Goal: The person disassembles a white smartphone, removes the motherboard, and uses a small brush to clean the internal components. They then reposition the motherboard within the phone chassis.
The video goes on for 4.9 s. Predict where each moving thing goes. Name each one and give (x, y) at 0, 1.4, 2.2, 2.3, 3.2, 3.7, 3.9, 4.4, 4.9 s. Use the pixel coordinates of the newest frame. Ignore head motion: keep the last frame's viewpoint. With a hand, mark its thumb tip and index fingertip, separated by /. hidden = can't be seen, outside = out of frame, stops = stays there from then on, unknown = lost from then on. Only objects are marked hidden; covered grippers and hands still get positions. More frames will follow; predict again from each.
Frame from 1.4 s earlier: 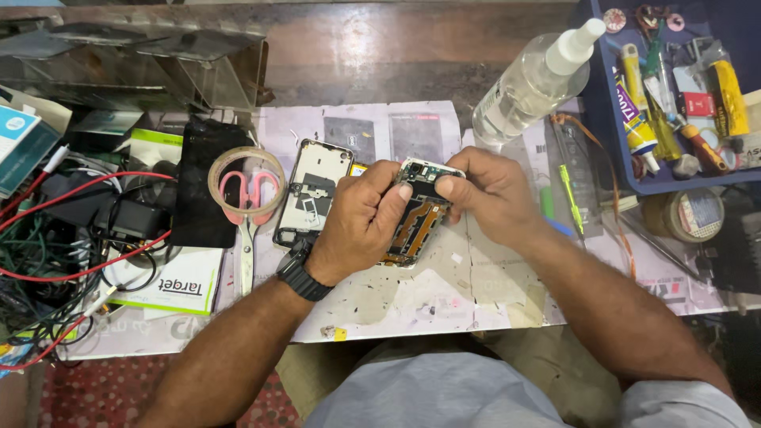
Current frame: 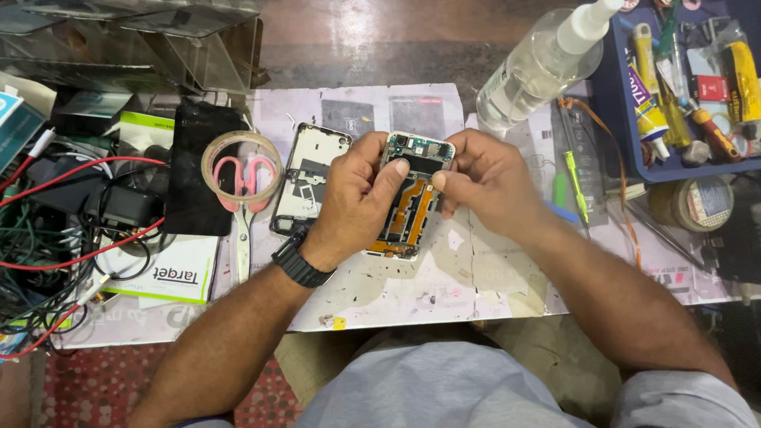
left hand: (405, 162)/(404, 165) (398, 164)/(410, 154) (405, 174)/(401, 117) (408, 173)/(405, 118) (404, 190)/(407, 121) (401, 183)/(404, 129) (404, 182)/(406, 128) (403, 182)/(404, 134) (398, 181)/(401, 137)
right hand: (440, 179)/(436, 165) (459, 162)/(449, 140) (443, 178)/(441, 139) (444, 176)/(442, 138) (433, 188)/(434, 150) (433, 188)/(434, 155) (432, 188)/(432, 152) (434, 187)/(432, 155) (435, 184)/(428, 160)

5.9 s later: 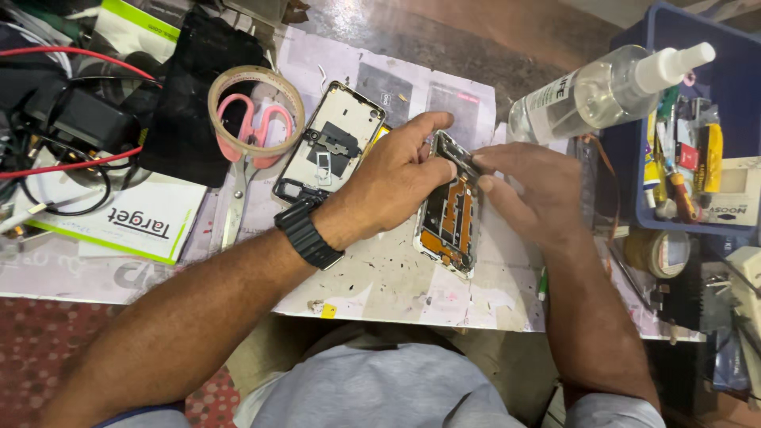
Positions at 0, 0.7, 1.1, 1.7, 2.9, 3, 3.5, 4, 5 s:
opened white smartphone chassis: (449, 204) (439, 195) (437, 195) (438, 195) (448, 193) (450, 188) (449, 187) (440, 179) (443, 171)
phone motherboard: (455, 157) (459, 153) (459, 152) (460, 152) (475, 152) (477, 145) (475, 142) (458, 128) (452, 113)
left hand: (447, 169)/(450, 122) (437, 171)/(452, 111) (433, 173)/(451, 113) (438, 172)/(455, 110) (447, 169)/(470, 109) (453, 163)/(474, 102) (456, 164)/(475, 101) (443, 150)/(450, 90) (437, 136)/(436, 83)
right hand: (484, 179)/(482, 158) (471, 183)/(494, 152) (477, 184)/(497, 144) (472, 181)/(495, 143) (469, 189)/(511, 128) (472, 186)/(519, 119) (481, 182)/(502, 123) (497, 174)/(526, 139) (459, 192)/(482, 139)

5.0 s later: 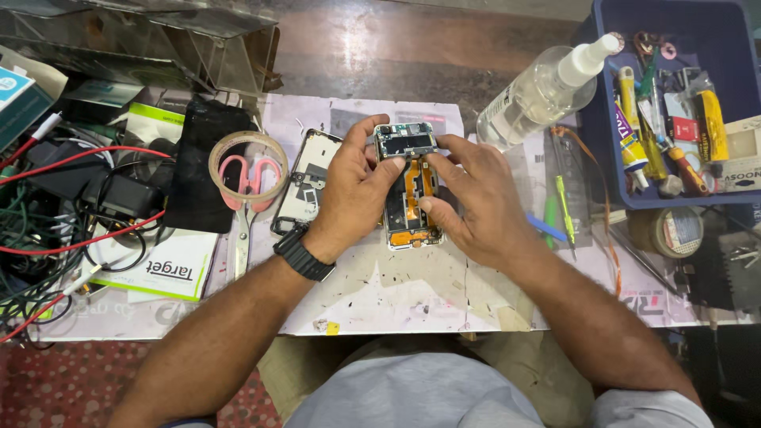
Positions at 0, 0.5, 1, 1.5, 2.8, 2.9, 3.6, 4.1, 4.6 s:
opened white smartphone chassis: (409, 190) (411, 192) (414, 196) (415, 196) (422, 200) (423, 200) (424, 202) (426, 208) (430, 213)
phone motherboard: (405, 140) (409, 144) (413, 149) (417, 153) (429, 164) (430, 164) (431, 169) (435, 176) (438, 186)
left hand: (400, 161)/(392, 118) (402, 164)/(395, 120) (405, 171)/(399, 124) (407, 173)/(402, 127) (416, 178)/(416, 156) (418, 179)/(417, 159) (422, 179)/(413, 170) (425, 188)/(419, 176) (427, 196)/(420, 183)
right hand: (424, 206)/(432, 157) (427, 193)/(427, 163) (426, 196)/(426, 179) (425, 198)/(426, 182) (450, 182)/(465, 131) (448, 181)/(462, 131) (449, 182)/(466, 141) (449, 183)/(448, 166) (449, 181)/(450, 181)

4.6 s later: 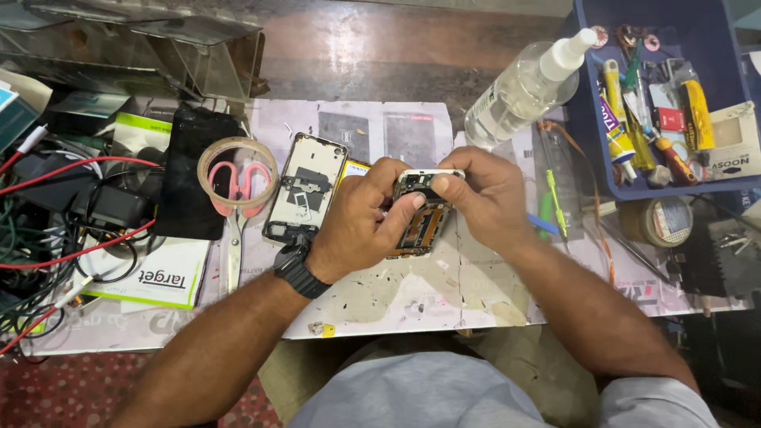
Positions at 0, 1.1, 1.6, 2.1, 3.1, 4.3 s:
opened white smartphone chassis: (421, 214) (411, 203) (404, 196) (414, 206) (417, 210) (418, 214)
phone motherboard: (428, 187) (413, 171) (404, 160) (418, 169) (421, 174) (420, 179)
left hand: (417, 197)/(409, 185) (409, 179)/(400, 174) (396, 171)/(387, 167) (404, 177)/(408, 168) (394, 172)/(405, 167) (391, 166)/(408, 171)
right hand: (439, 182)/(440, 181) (431, 188)/(434, 184) (428, 192)/(424, 176) (439, 173)/(435, 172) (440, 176)/(440, 178) (441, 178)/(440, 182)

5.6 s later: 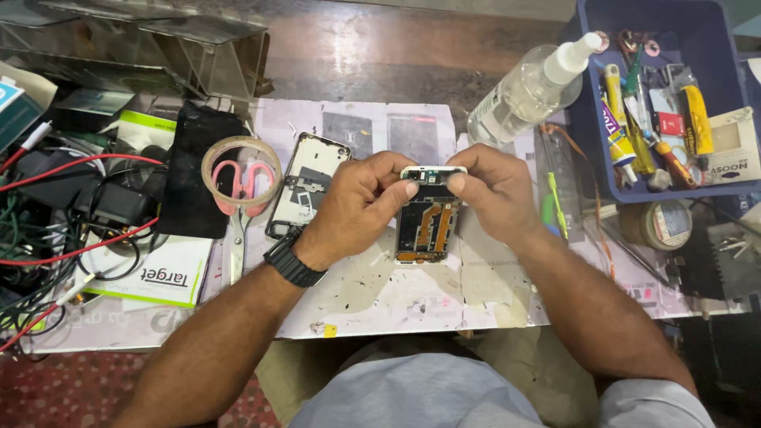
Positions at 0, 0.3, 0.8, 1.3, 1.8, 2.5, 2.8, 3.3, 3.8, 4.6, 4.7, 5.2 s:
opened white smartphone chassis: (427, 215) (427, 219) (423, 212) (422, 211) (435, 215) (421, 201) (424, 206) (417, 209) (403, 214) (409, 220) (411, 219) (395, 224)
phone motherboard: (432, 183) (431, 187) (427, 182) (427, 181) (437, 199) (410, 160) (414, 166) (406, 170) (401, 174) (406, 179) (406, 178) (396, 178)
green utility knife: (547, 213) (547, 213) (547, 213) (547, 213) (547, 213) (547, 213) (547, 213) (547, 213) (547, 213) (623, 215) (634, 217) (482, 238)
left hand: (414, 186)/(419, 179) (418, 191)/(421, 183) (417, 187)/(416, 177) (416, 186)/(415, 173) (423, 205)/(424, 191) (403, 183)/(400, 133) (404, 188)/(402, 141) (402, 183)/(411, 151) (395, 181)/(408, 166) (394, 178)/(401, 173) (390, 178)/(397, 173) (384, 176)/(393, 174)
right hand: (454, 181)/(450, 179) (450, 178)/(450, 182) (446, 190)/(445, 181) (455, 187)/(447, 178) (466, 206)/(460, 187) (444, 194)/(434, 175) (441, 198)/(431, 180) (433, 192)/(428, 180) (581, 202)/(577, 190) (628, 265)/(624, 222) (644, 262)/(638, 229) (491, 273)/(478, 240)

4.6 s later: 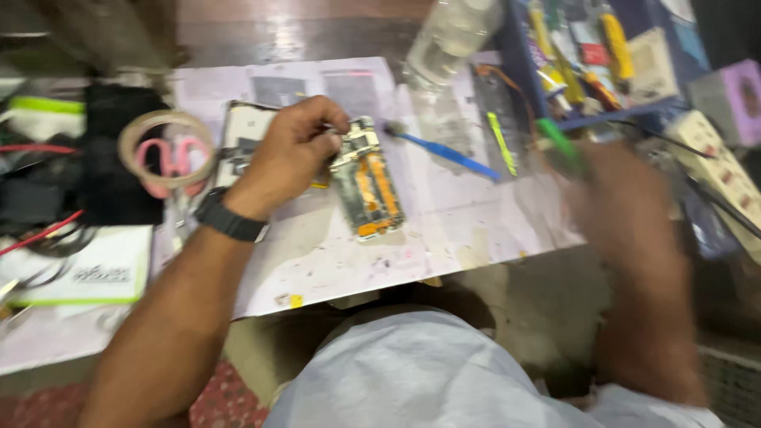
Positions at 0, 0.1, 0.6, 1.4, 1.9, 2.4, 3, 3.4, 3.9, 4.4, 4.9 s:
opened white smartphone chassis: (363, 181) (365, 179) (350, 187) (336, 185) (336, 185) (342, 179) (343, 177) (341, 178) stops
phone motherboard: (353, 139) (353, 138) (343, 140) (336, 140) stops
green utility knife: (562, 145) (566, 142) (426, 190) (374, 183) (368, 178) (360, 171) (357, 168) (359, 169) (363, 171) stops
right hand: (572, 188)/(563, 150) (583, 179)/(574, 149) (449, 218)/(433, 190) (421, 203)/(413, 181) (416, 201)/(404, 178) (408, 190)/(396, 174) (407, 187)/(396, 172) (405, 190)/(398, 172) (408, 194)/(399, 172) stops

